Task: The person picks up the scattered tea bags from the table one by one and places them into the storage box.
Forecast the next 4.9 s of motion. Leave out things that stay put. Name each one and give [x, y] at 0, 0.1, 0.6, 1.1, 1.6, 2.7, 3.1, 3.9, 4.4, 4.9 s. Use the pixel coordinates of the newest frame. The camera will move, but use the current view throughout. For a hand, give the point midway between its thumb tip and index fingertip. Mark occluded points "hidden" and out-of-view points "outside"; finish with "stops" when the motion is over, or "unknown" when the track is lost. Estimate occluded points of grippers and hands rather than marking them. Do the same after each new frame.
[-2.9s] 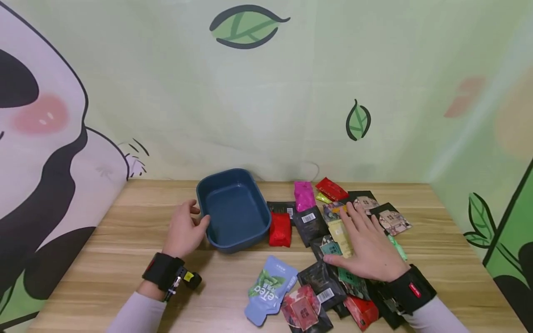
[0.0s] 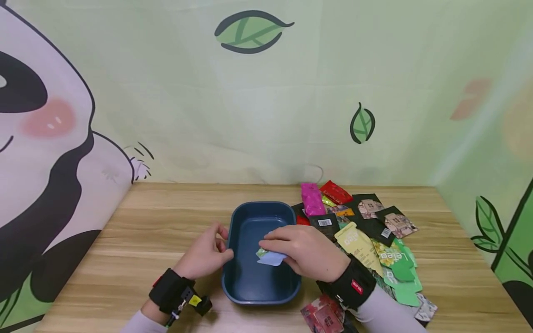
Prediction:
light blue tea pouch: [272, 254] [268, 255] [262, 256] [257, 263] stops
magenta tea packet: [312, 199] [312, 199] [312, 199] [312, 199] hidden [305, 197] [305, 194] [305, 187] [296, 194] [274, 220]
right hand: [267, 244] [263, 244] [253, 248] [263, 234] [283, 198] [299, 196] [299, 193] [296, 184] [288, 193] [267, 215]

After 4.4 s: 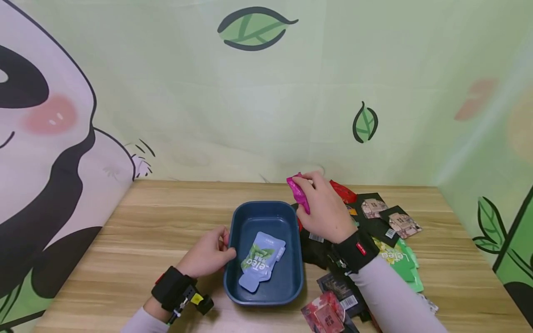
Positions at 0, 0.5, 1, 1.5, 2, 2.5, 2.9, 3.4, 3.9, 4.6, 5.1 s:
magenta tea packet: [298, 193] [276, 218] [261, 241] [256, 252] [259, 269] stops
flat red tea packet: [344, 192] [344, 192] [344, 192] [344, 192] [344, 192] [344, 192] [337, 191] [332, 190] [332, 194] [325, 191] [302, 196]
right hand: [290, 192] [268, 214] [254, 237] [250, 247] [257, 238] [280, 217] [308, 198] [320, 192] [324, 193] [319, 189] [297, 196]

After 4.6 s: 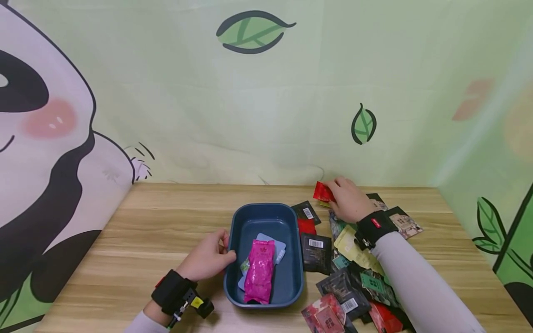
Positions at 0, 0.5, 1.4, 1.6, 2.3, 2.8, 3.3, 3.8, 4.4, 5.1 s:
flat red tea packet: [325, 192] [302, 198] [256, 232] stops
plump red tea packet: [306, 227] [306, 227] [306, 227] [306, 227] [306, 227] [306, 227] [300, 224] [300, 226] [308, 214] [289, 230]
right hand: [318, 190] [296, 198] [252, 222] [257, 223] [290, 213] [292, 210] [290, 216] [292, 223] [299, 208] [278, 214]

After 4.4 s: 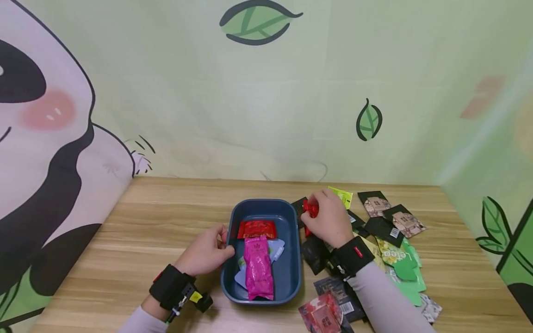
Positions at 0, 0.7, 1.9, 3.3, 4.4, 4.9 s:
plump red tea packet: [311, 211] [291, 227] [280, 252] stops
pale yellow tea pouch: [372, 253] [372, 253] [372, 253] [353, 248] [312, 227] [266, 222]
right hand: [301, 205] [280, 211] [274, 205] [342, 243] [301, 223] [261, 221]

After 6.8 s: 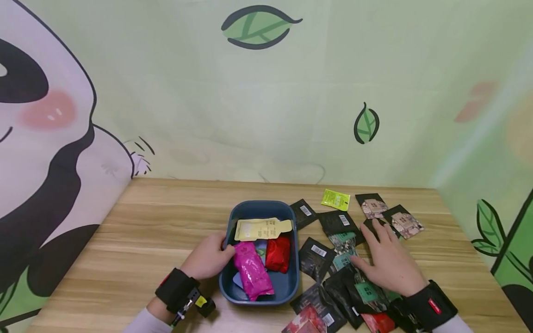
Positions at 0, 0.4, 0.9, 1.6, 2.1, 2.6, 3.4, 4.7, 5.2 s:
light green tea pouch: hidden hidden hidden hidden [348, 257] [299, 232] [258, 230] stops
green and yellow tea pouch: [386, 256] [386, 256] [387, 256] [360, 251] [325, 235] [333, 234] [344, 232] [344, 232] [320, 241]
right hand: [346, 235] [369, 243] [376, 251] [353, 249] [334, 246] [289, 226] [251, 226] [295, 228] [309, 235]

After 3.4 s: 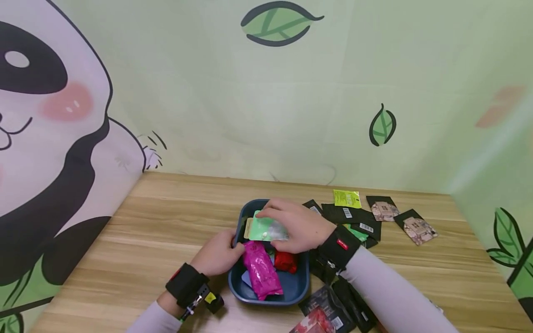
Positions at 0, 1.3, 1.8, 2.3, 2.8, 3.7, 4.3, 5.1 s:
green and yellow tea pouch: [356, 235] [356, 235] [330, 242] [332, 245] [326, 243] [319, 219] [291, 209] [257, 223]
right hand: [262, 225] [305, 229] [319, 236] [321, 238] [314, 238] [307, 215] [283, 207] [251, 214]

